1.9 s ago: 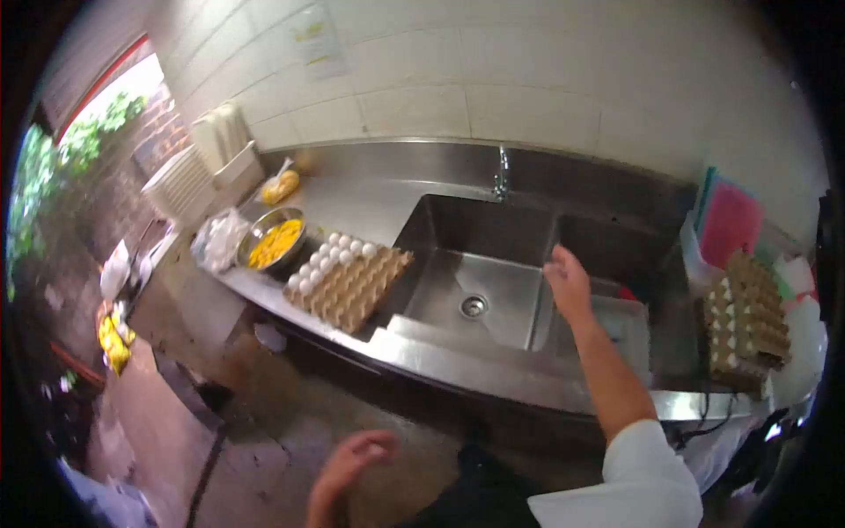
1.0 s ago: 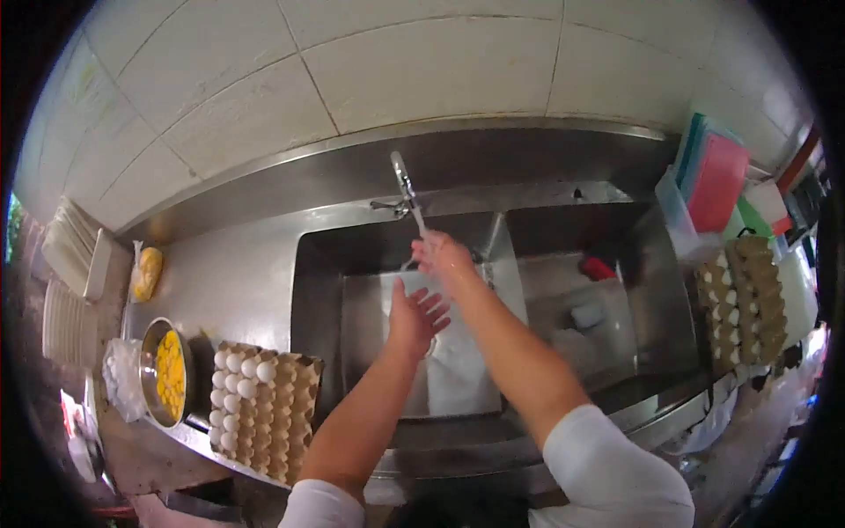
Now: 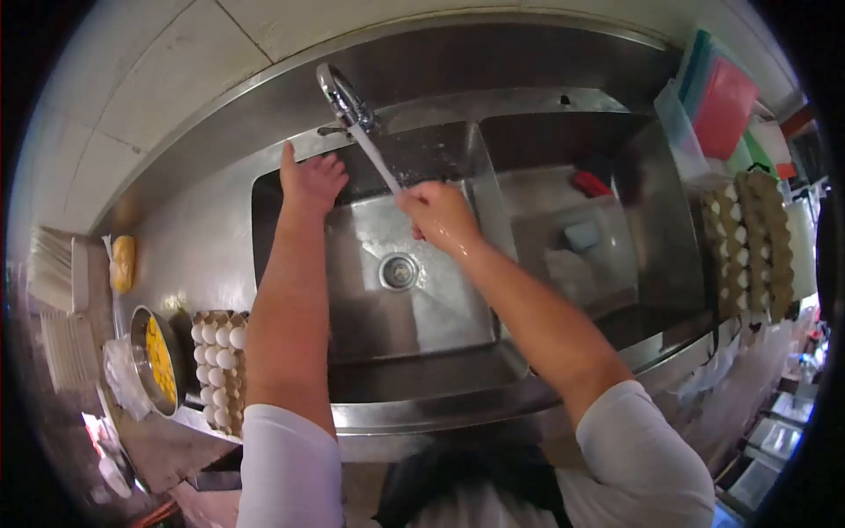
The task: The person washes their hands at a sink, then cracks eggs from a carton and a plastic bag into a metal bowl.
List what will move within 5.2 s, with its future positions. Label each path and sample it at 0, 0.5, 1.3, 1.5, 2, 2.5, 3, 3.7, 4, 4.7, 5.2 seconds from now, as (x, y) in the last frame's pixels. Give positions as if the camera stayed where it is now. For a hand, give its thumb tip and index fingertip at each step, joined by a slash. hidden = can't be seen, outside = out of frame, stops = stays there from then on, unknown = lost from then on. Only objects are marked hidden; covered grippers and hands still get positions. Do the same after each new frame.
chrome faucet handle: (333, 131) (356, 134) (355, 126) stops
cardboard egg tray: (222, 371) (222, 371) (222, 371) (222, 371) (222, 371) (239, 385) (247, 380) stops
white egg: (238, 338) (238, 338) (238, 338) (238, 338) (238, 338) (231, 338) (219, 453) (195, 442) (156, 430) (149, 417) (143, 395)
left hand: (296, 141)/(320, 161) (385, 148)/(371, 140) (318, 512)/(312, 501) (304, 511)/(297, 498) (243, 484)/(238, 470) (216, 466)/(217, 454) (183, 455)/(188, 441) (166, 455)/(169, 442) (146, 444)/(138, 425) (142, 428)/(137, 412) (136, 404)/(131, 389)
right hand: (402, 199)/(406, 208) (451, 239)/(447, 223) (455, 372)/(452, 350) (344, 459)/(341, 438) (247, 369)/(239, 345) (223, 351)/(214, 330) (207, 458)/(214, 449) (185, 449)/(185, 437) (150, 431)/(151, 418) (138, 416)/(143, 409) (131, 393)/(139, 389)

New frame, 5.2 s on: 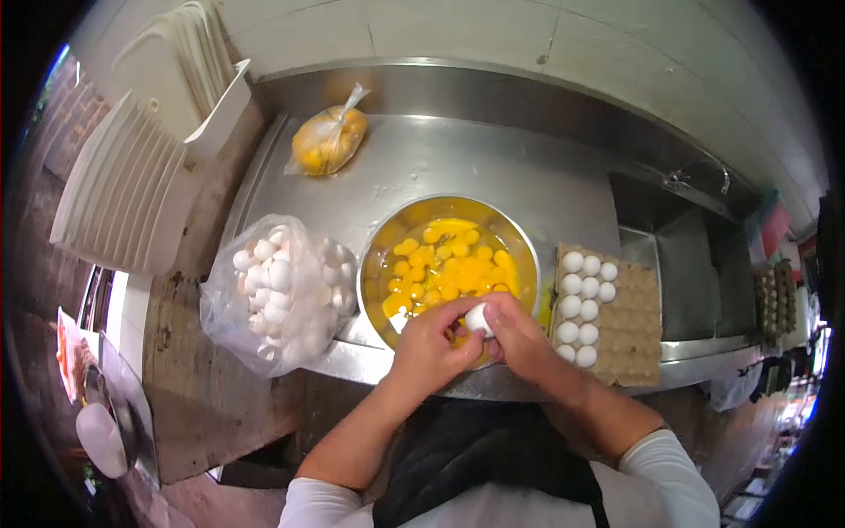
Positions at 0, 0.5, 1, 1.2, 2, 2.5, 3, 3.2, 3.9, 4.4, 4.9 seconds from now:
white egg: (481, 319) (473, 279) (470, 305) (460, 330) (348, 310) (261, 313) (233, 309) (236, 285) hidden hidden hidden
left hand: (477, 332)/(474, 300) (467, 290)/(470, 265) (455, 318)/(451, 284) (457, 342)/(447, 303) (340, 340)/(334, 306) (252, 337)/(235, 304) (239, 323)/(219, 300) (238, 297)/(222, 276) (216, 319)/(190, 313) (224, 312)/(216, 305) (186, 263)/(187, 260)
right hand: (490, 306)/(476, 306) (482, 270)/(475, 270) (489, 287)/(467, 295) (466, 304)/(445, 296) (480, 353)/(464, 320) (449, 388)/(451, 335) (474, 415)/(464, 386) (489, 408)/(482, 379) (478, 398)/(473, 371) (372, 376)/(362, 316) (306, 284)/(305, 269)

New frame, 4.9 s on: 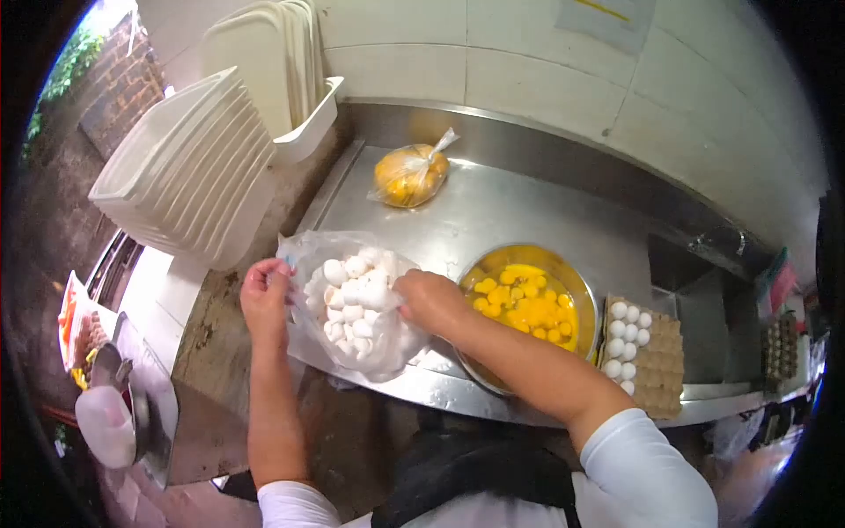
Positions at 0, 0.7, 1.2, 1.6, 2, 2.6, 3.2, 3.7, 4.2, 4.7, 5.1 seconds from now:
metal bowl of cracked eggs: (526, 314) (526, 314) (526, 314) (514, 319) (470, 313) (427, 310) stops
plastic bag of eggshells: (354, 305) (499, 178) (534, 187) (529, 193) stops
white egg: (627, 388) (627, 388) (627, 388) (627, 388) (627, 388) (627, 388) (627, 388) (628, 388) (636, 389) (554, 428) (518, 427)
white egg: (613, 385) (613, 385) (613, 385) (613, 385) (613, 385) (613, 385) (613, 385) (613, 385) (615, 380) (471, 431) (337, 367)
left hand: (282, 263)/(281, 261) (451, 94)/(448, 93) (501, 145)/(499, 137) (418, 290)/(420, 286) (400, 332)/(391, 306) (342, 327)/(343, 311) (434, 355)/(436, 331) (595, 412)/(606, 392) (615, 389)/(619, 378) (469, 432)/(490, 415) (343, 335)/(360, 334)
right hand: (405, 307)/(404, 293) (567, 159)/(567, 157) (598, 290)/(605, 282) (589, 316)/(583, 309) (551, 313)/(543, 308) (512, 308)/(501, 307) (659, 353)/(658, 346) (632, 399)/(636, 381) (630, 397)/(640, 381) (544, 433)/(562, 415) (505, 432)/(524, 415)

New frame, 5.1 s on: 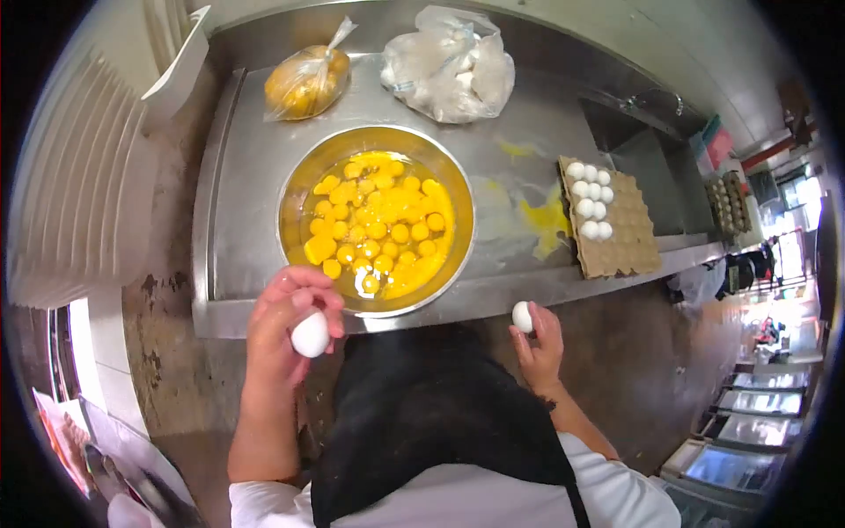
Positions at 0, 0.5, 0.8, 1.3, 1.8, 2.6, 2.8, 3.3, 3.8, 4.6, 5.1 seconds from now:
cardboard egg tray: (609, 218) (609, 218) (609, 218) (609, 218) (609, 218) (609, 218) (609, 218) (609, 218) (609, 218) (607, 214) (593, 208)
white egg: (523, 317) (517, 292) (441, 261) (401, 222) (386, 205) (384, 211) (385, 206) (420, 188) (496, 33) hidden hidden
white egg: (310, 334) (356, 309) (377, 282) (358, 243) (350, 226) (342, 230) (337, 231) (390, 210) (363, 235) (576, 257) (564, 263)
left hand: (301, 289)/(320, 277) (397, 314)/(393, 269) (420, 279)/(409, 236) (392, 234)/(383, 204) (378, 214)/(367, 190) (370, 220)/(364, 198) (361, 219)/(354, 198) (424, 199)/(403, 171) (403, 225)/(372, 186) (598, 229)/(582, 242) (585, 235)/(571, 232)
right hand: (514, 327)/(529, 302) (524, 295)/(530, 266) (462, 239)/(429, 242) (410, 201)/(391, 208) (390, 181)/(376, 196) (384, 188)/(375, 209) (388, 201)/(386, 192) (419, 174)/(400, 179) (502, 20)/(525, 14) (651, 185)/(644, 208) (650, 186)/(634, 201)

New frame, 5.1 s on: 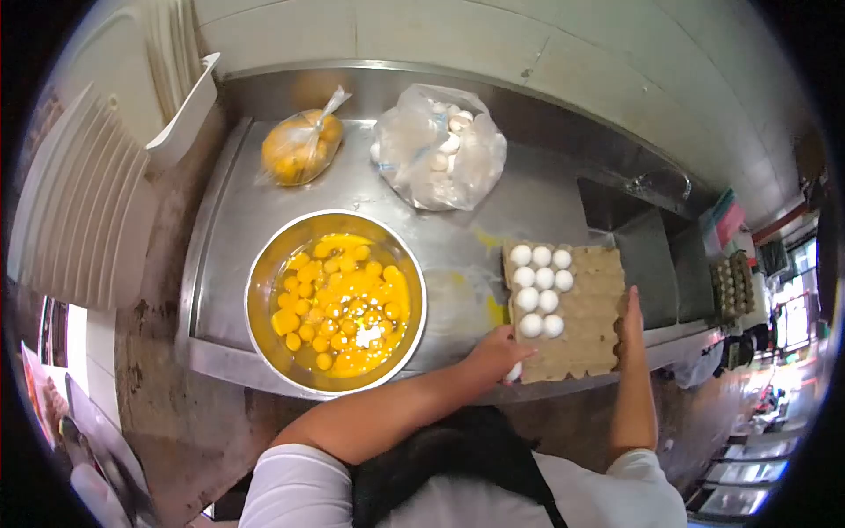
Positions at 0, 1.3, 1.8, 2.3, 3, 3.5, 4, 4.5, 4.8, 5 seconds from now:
cardboard egg tray: (564, 310) (507, 321) stops
white egg: (512, 371) (442, 415) (425, 407) (352, 374) (345, 342) (332, 324) (332, 317) (478, 137) hidden hidden
white egg: (564, 280) (564, 280) (564, 280) (564, 280) (564, 280) (564, 280) (564, 280) (564, 280) (564, 280) (505, 291)
left hand: (538, 347)/(529, 338) (343, 415)/(357, 382) (306, 417)/(318, 386) (340, 388)/(336, 354) (336, 351)/(335, 328) (322, 336)/(320, 311) (318, 337)/(315, 300) (311, 356)/(286, 312) (263, 366)/(241, 332) (257, 363)/(235, 331)
right hand: (634, 287)/(618, 299) (431, 424)/(452, 403) (413, 416)/(431, 394) (376, 353)/(349, 353) (354, 326)/(342, 332) (338, 308)/(331, 317) (325, 320)/(336, 298) (460, 132)/(475, 127) (503, 191)/(509, 171) (512, 285)/(509, 271)

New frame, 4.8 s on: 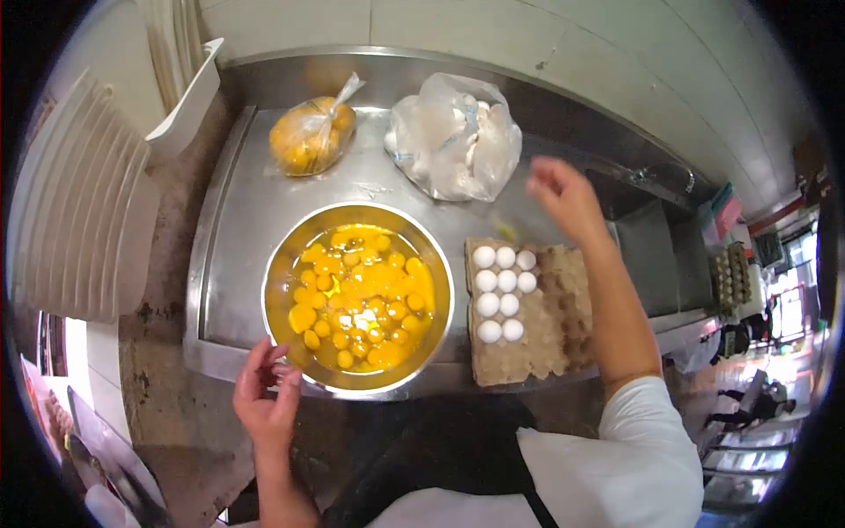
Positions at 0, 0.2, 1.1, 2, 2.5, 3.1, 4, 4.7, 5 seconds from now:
white egg: (527, 281) (527, 282) (468, 400) (401, 351) (394, 330) (388, 328) (426, 301) hidden hidden
left hand: (292, 371)/(266, 337) (286, 369)/(259, 336) (294, 381)/(280, 347) (389, 374)/(382, 338) (389, 344)/(382, 317) (381, 339)/(378, 314) (393, 341)/(372, 289) (275, 380)/(263, 358) (291, 363)/(280, 340)
right hand: (531, 185)/(536, 165) (535, 276)/(530, 263) (461, 410)/(474, 389) (419, 336)/(391, 337) (404, 320)/(387, 321) (398, 312)/(383, 319) (436, 282)/(408, 285) (520, 243)/(519, 229) (539, 270)/(538, 248)

